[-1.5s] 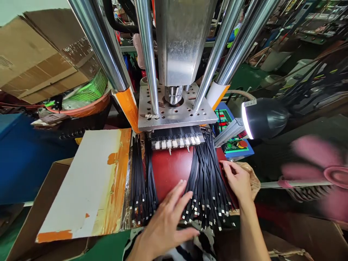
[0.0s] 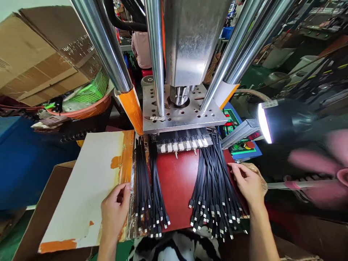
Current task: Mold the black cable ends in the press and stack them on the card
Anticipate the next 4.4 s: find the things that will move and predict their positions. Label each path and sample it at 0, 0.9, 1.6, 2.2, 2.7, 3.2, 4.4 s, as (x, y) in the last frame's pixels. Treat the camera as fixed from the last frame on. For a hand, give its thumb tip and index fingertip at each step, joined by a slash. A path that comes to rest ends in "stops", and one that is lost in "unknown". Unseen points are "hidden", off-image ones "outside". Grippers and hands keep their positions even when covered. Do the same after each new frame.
bunch of molded black cables: hidden hidden hidden hidden (177, 131) hidden (189, 225)
left hand: (129, 187)/(130, 188) (130, 187)/(131, 188) (129, 187)/(131, 188) (128, 187)/(131, 187) (128, 187)/(132, 188) (127, 190)/(130, 188) outside
right hand: (232, 165)/(227, 166) (231, 166)/(226, 166) (231, 166)/(226, 166) (231, 166)/(226, 166) (196, 139)/(191, 131) unknown

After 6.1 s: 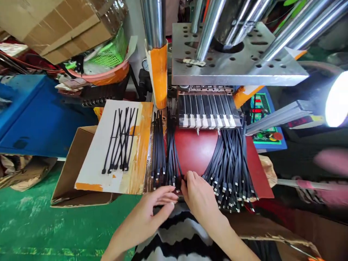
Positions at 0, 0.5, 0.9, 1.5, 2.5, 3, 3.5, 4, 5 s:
pair of flat black cables: hidden (183, 163) (207, 163) (211, 165) (192, 150) (187, 102) stops
left hand: (172, 202)/(175, 189) (194, 179)/(198, 182) (218, 168)/(218, 173) (212, 165)/(209, 155) (198, 121)/(198, 126) (182, 115)/(188, 106) (188, 130)/(192, 117) (190, 108)/(187, 99) (169, 151)/(167, 158)
right hand: (184, 180)/(183, 184) (214, 186)/(219, 189) (226, 196)/(229, 210) (206, 178)/(206, 193) (187, 177)/(197, 188) (185, 100)/(195, 106) (188, 101)/(190, 104) (196, 101)/(189, 98) (234, 164)/(237, 175)

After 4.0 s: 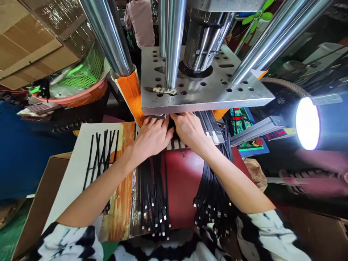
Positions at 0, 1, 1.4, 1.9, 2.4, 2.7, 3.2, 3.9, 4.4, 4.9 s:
pair of flat black cables: hidden hidden (183, 190) (194, 189) (203, 208) (198, 207) (187, 168) (183, 122) (186, 127) (186, 121)
left hand: (173, 130)/(169, 119) (156, 178)/(155, 187) (185, 203)/(179, 217) (199, 218)/(198, 209) (203, 196)/(206, 204) (204, 199)/(210, 202) (174, 127)/(174, 130) (182, 149)/(187, 137) (190, 147)/(188, 130) (183, 123)/(182, 119)
right hand: (178, 121)/(171, 117) (225, 190)/(230, 200) (192, 227)/(198, 247) (195, 213)/(195, 227) (203, 215)/(194, 212) (194, 205)/(190, 211) (189, 198)/(207, 209) (182, 123)/(186, 126) (196, 129)/(185, 124) (193, 114)/(185, 109)

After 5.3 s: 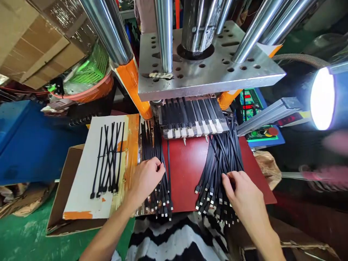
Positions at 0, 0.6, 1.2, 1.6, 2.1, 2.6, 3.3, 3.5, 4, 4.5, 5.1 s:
pair of flat black cables: hidden (186, 178) (203, 181) (202, 187) (195, 182) (196, 110) (197, 107) (201, 113) (198, 107) (197, 112) (197, 112)
left hand: (160, 165)/(160, 172) (196, 192)/(196, 200) (204, 183)/(204, 186) (202, 173)/(207, 179) (202, 161)/(197, 172) (186, 108)/(187, 105) (203, 139)/(204, 124) (208, 137)/(202, 119) (196, 103)/(194, 102) (164, 164)/(162, 165) (167, 169)/(165, 178)
right hand: (221, 174)/(224, 182) (191, 216)/(203, 234) (194, 189)/(199, 205) (202, 191)/(196, 194) (187, 188)/(190, 198) (200, 116)/(217, 123) (199, 106)/(199, 107) (211, 113)/(199, 112) (203, 93)/(193, 90) (225, 170)/(226, 176) (236, 188)/(235, 197)

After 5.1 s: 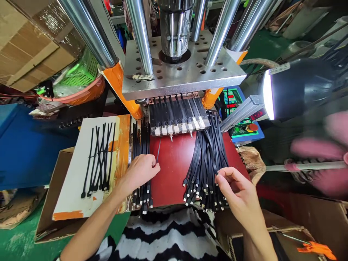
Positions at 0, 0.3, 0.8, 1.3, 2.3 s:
pair of flat black cables: hidden (176, 167) (167, 169) (180, 179) (181, 155)
left hand: (156, 165)/(154, 173) (181, 172)/(178, 187) (178, 180)/(177, 192) (186, 175)/(186, 173) (189, 116)/(184, 122)
right hand: (214, 176)/(214, 184) (188, 198)/(190, 208) (183, 201)/(186, 208) (182, 178)/(187, 190) (183, 184)/(194, 196)

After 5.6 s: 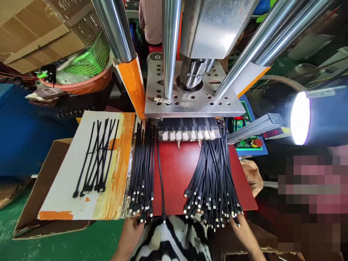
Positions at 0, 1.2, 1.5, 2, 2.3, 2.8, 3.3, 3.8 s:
single flat black cable: (161, 176) (163, 176) (157, 173) (155, 172) hidden hidden hidden hidden
left hand: (146, 216)/(148, 217) (169, 218)/(174, 237) (159, 214)/(165, 232) (148, 177)/(142, 185) (147, 167)/(143, 174) (143, 167)/(142, 175) (142, 167)/(142, 172) (140, 166)/(145, 168)
right hand: (229, 212)/(229, 215) (237, 174)/(235, 173) stops

